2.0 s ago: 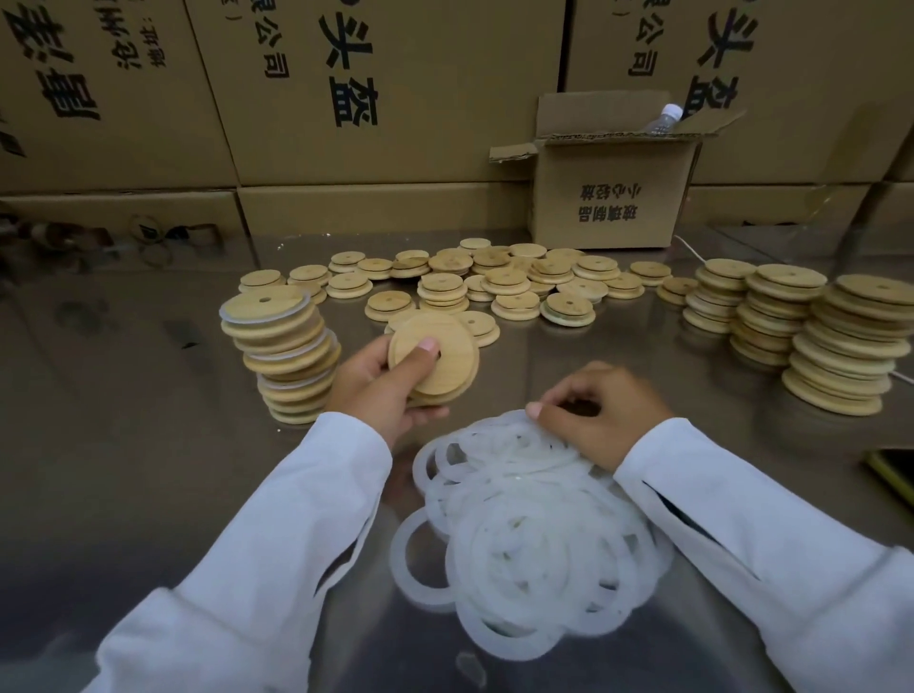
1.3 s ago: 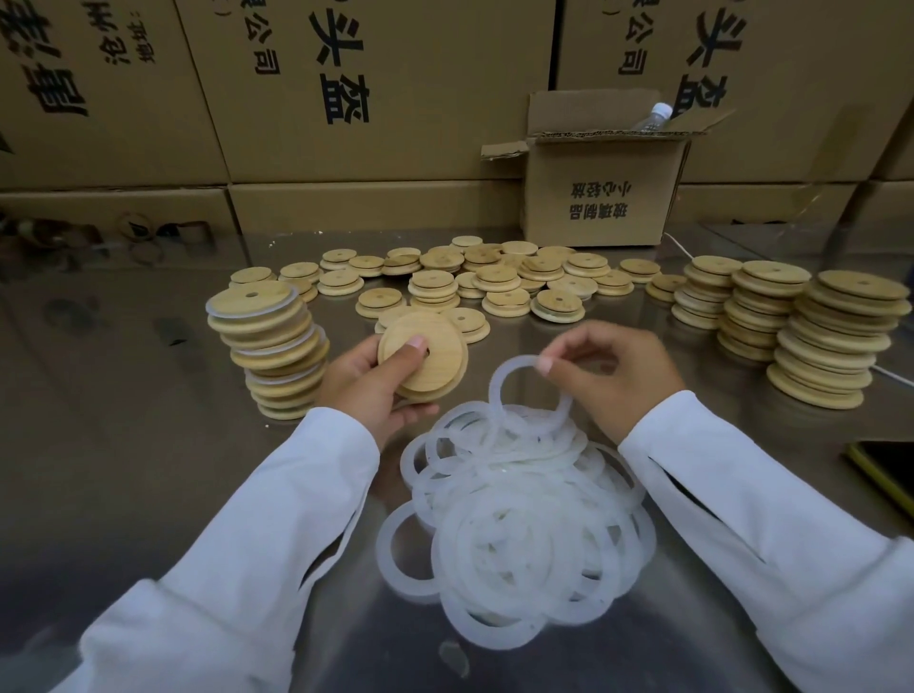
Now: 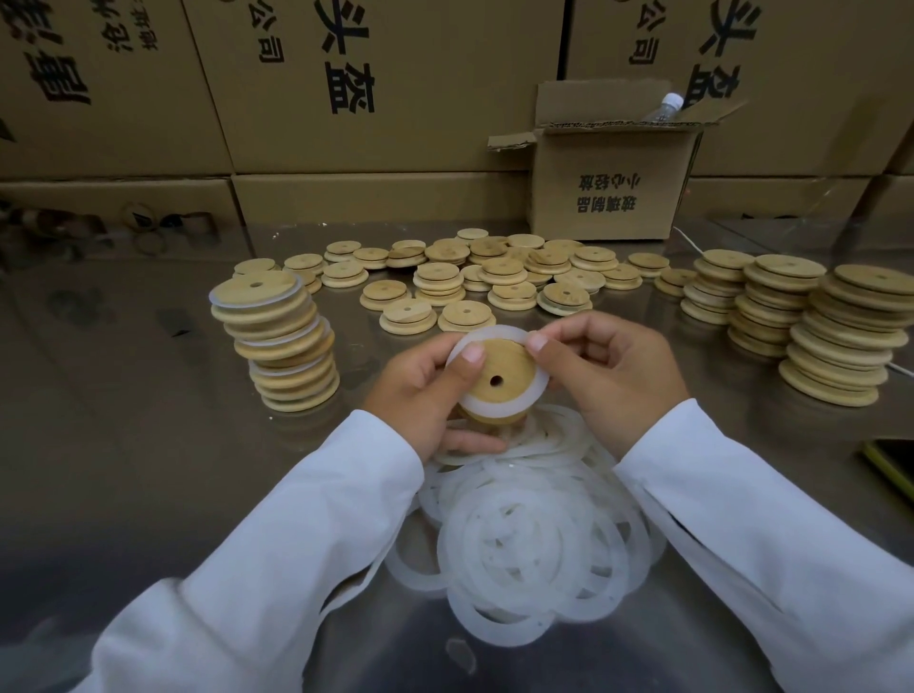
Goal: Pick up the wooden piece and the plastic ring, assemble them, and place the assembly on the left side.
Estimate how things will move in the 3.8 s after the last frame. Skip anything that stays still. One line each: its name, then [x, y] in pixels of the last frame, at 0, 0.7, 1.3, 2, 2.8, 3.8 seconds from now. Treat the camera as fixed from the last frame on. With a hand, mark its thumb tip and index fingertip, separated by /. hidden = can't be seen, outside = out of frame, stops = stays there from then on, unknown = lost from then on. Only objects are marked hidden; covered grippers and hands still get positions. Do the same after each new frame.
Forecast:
round wooden lid with hole: [497, 380] [478, 351] [488, 386] [474, 361] [485, 385] [480, 371]
translucent white plastic ring: [497, 372] [478, 344] [486, 378] [474, 358] [486, 384] [480, 368]
left hand: [481, 342]/[509, 339] [456, 319]/[485, 319] [487, 365]/[496, 353] [468, 343]/[478, 324] [494, 366]/[496, 352] [482, 355]/[480, 346]
right hand: [521, 340]/[526, 344] [511, 342]/[522, 336] [511, 354]/[520, 364] [510, 347]/[519, 357] [510, 361]/[519, 368] [508, 355]/[515, 352]

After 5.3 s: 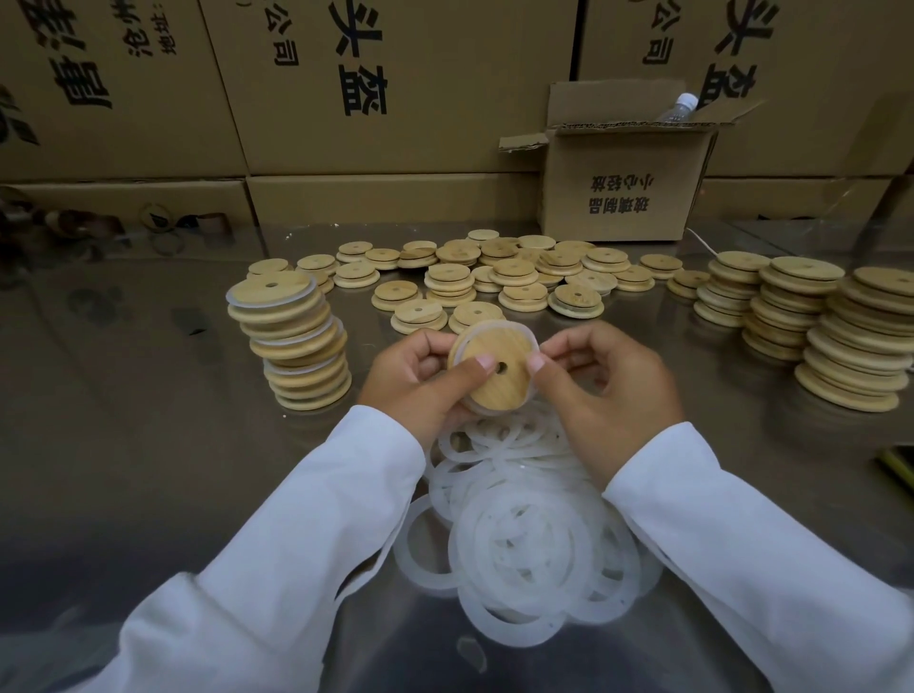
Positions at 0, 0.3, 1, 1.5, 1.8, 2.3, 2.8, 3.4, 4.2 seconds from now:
round wooden lid with hole: [496, 367] [497, 364] [489, 356] [489, 351] [490, 349] [486, 351] [489, 352] [490, 351] [444, 350]
translucent white plastic ring: [496, 367] [499, 364] [490, 356] [491, 351] [491, 349] [487, 352] [491, 352] [493, 351] [444, 350]
left hand: [490, 362]/[483, 354] [488, 361]/[485, 349] [473, 348]/[476, 337] [475, 342]/[474, 335] [478, 344]/[474, 332] [473, 342]/[471, 332] [473, 344]/[476, 333] [477, 343]/[480, 332] [435, 337]/[424, 335]

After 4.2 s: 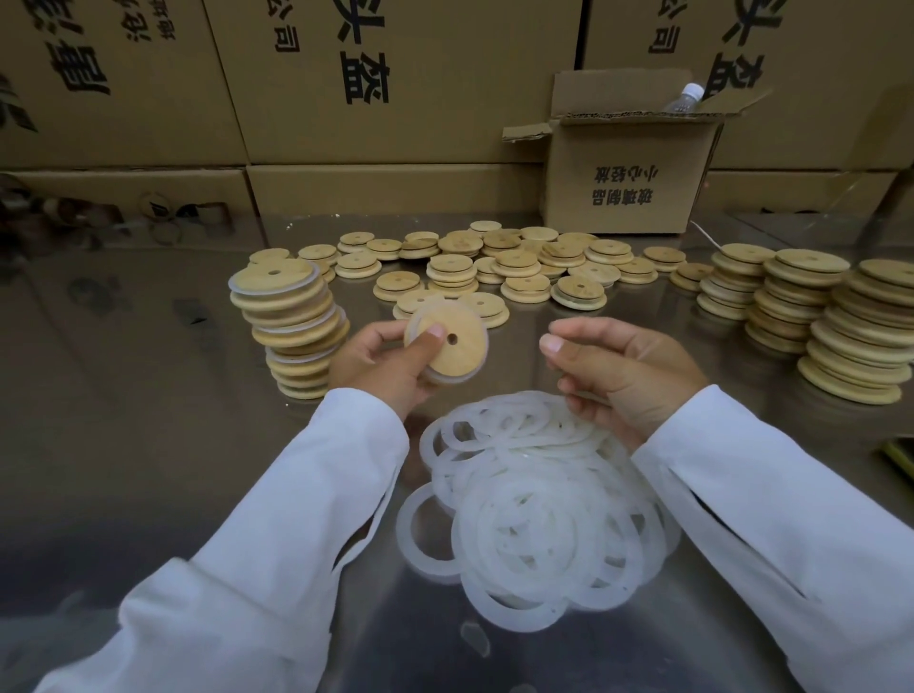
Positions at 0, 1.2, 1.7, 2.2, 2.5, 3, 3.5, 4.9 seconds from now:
round wooden lid with hole: [447, 340] [392, 349] [383, 349] stops
translucent white plastic ring: [447, 340] [392, 349] [383, 348] stops
round wooden lid with hole: [484, 309] [484, 309] [484, 309] [477, 311] [482, 310] [500, 356] [447, 331] [510, 377]
translucent white plastic ring: hidden hidden hidden hidden hidden hidden [502, 416] [510, 375]
left hand: [439, 326]/[427, 324] [413, 329]/[390, 332] [441, 332]/[460, 353] [447, 331]/[462, 354] [439, 327]/[455, 346] [477, 327]/[484, 350] [428, 314]/[427, 313] [495, 347]/[514, 339]
right hand: [533, 340]/[540, 328] [558, 331]/[559, 321] [557, 300]/[555, 286] [462, 316]/[496, 297] [463, 309]/[504, 313] [477, 390]/[500, 317] [490, 412]/[529, 433] [522, 339]/[523, 340]

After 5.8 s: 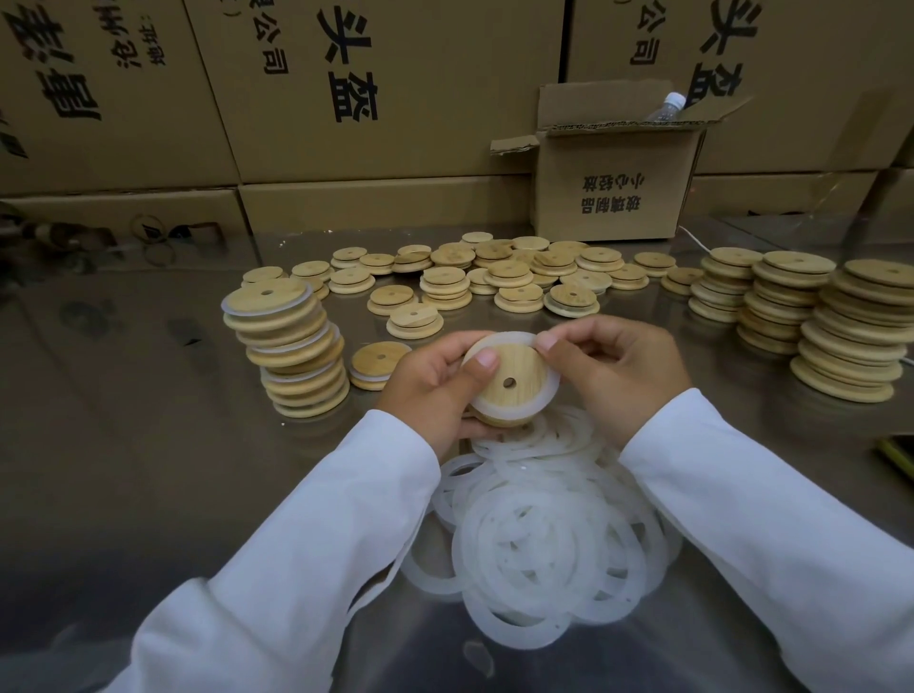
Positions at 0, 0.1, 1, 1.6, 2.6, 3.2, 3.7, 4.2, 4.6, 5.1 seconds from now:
round wooden lid with hole: [510, 381] [507, 377] [503, 360] [511, 394] [498, 374] [507, 371] [494, 375] [489, 373] [507, 383] [490, 382]
translucent white plastic ring: [510, 376] [507, 372] [502, 356] [509, 389] [499, 372] [507, 370] [500, 375] [495, 374] [508, 383] [494, 382]
left hand: [493, 351]/[517, 339] [487, 347]/[512, 335] [484, 334]/[501, 320] [500, 361]/[508, 342] [489, 347]/[501, 329] [488, 354]/[496, 334] [493, 350]/[502, 337] [485, 343]/[490, 335] [499, 369]/[502, 350] [496, 355]/[504, 339]
right hand: [532, 336]/[535, 342] [531, 336]/[533, 342] [532, 332]/[545, 320] [530, 350]/[536, 359] [526, 344]/[530, 351] [535, 343]/[546, 355] [530, 340]/[536, 358] [518, 353]/[533, 357] [535, 348]/[543, 363] [523, 349]/[535, 370]

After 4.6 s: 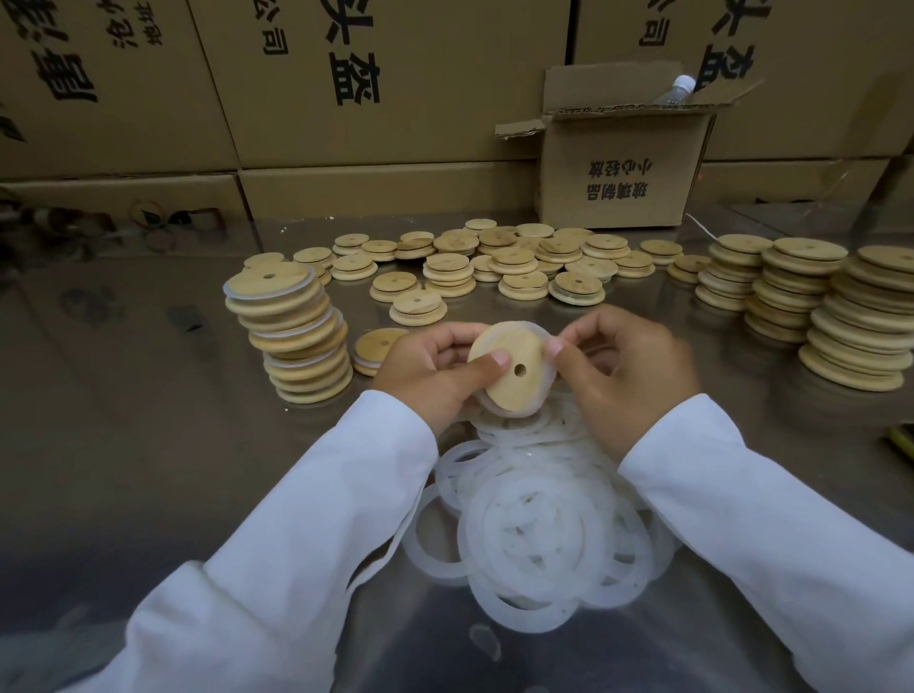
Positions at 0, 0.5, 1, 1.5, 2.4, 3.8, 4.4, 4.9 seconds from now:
round wooden lid with hole: [513, 369] [496, 368] [496, 360] [506, 379] [496, 359] [493, 348] [477, 319] [376, 328]
translucent white plastic ring: [514, 369] [500, 368] [498, 360] [508, 380] [499, 361] [496, 351] [477, 322] [377, 331]
left hand: [505, 355]/[508, 336] [502, 341]/[511, 323] [490, 336]/[495, 323] [505, 351]/[513, 343] [488, 338]/[493, 327] [478, 324]/[486, 310] [461, 325]/[460, 317] [402, 347]/[397, 327]
right hand: [541, 334]/[551, 349] [530, 334]/[542, 356] [525, 343]/[537, 343] [536, 343]/[539, 360] [528, 342]/[534, 350] [533, 344]/[533, 347] [489, 315]/[490, 308] [383, 315]/[409, 330]

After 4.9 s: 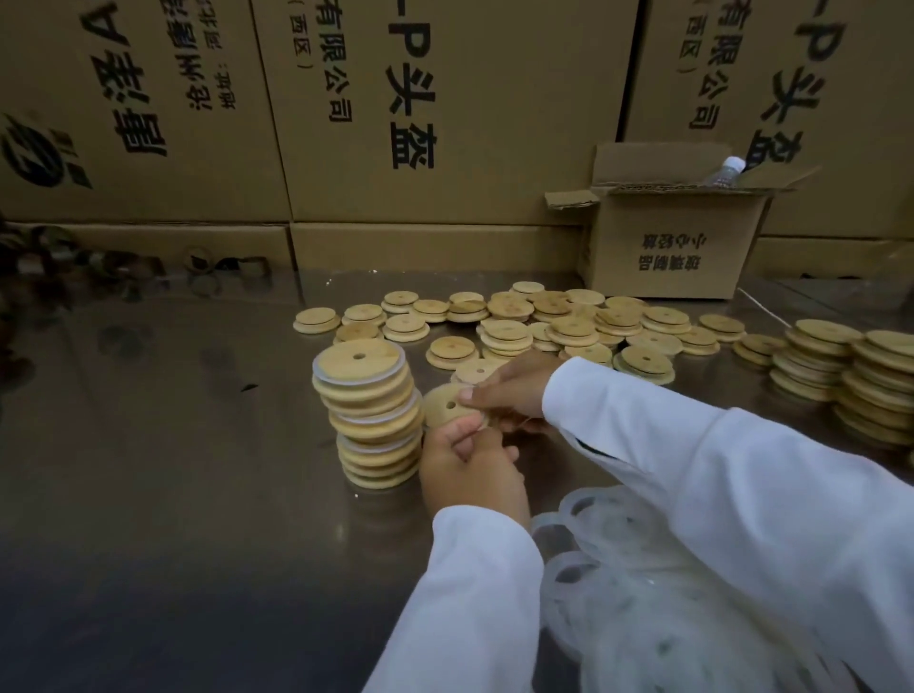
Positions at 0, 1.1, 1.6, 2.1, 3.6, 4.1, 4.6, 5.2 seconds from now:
round wooden lid with hole: [454, 409] [478, 424] stops
translucent white plastic ring: [454, 412] [477, 426] stops
round wooden lid with hole: [480, 373] [593, 453] [536, 431] [527, 429] [615, 477] [611, 471] [603, 457] [602, 442]
translucent white plastic ring: hidden hidden [620, 515] [614, 490] [631, 472] [628, 469] [620, 458] [620, 442]
left hand: [485, 432]/[485, 414] [605, 409]/[613, 423] [536, 401]/[551, 400] [527, 401]/[542, 400] [608, 440]/[639, 444] [615, 450]/[638, 436] [602, 436]/[631, 418] [619, 438]/[625, 410]
right hand: [456, 391]/[476, 405] [590, 527]/[601, 418] [642, 485]/[662, 508] [637, 476]/[652, 486] [654, 437]/[665, 443] [655, 434]/[664, 441] [658, 430]/[669, 442] [664, 431]/[674, 443]

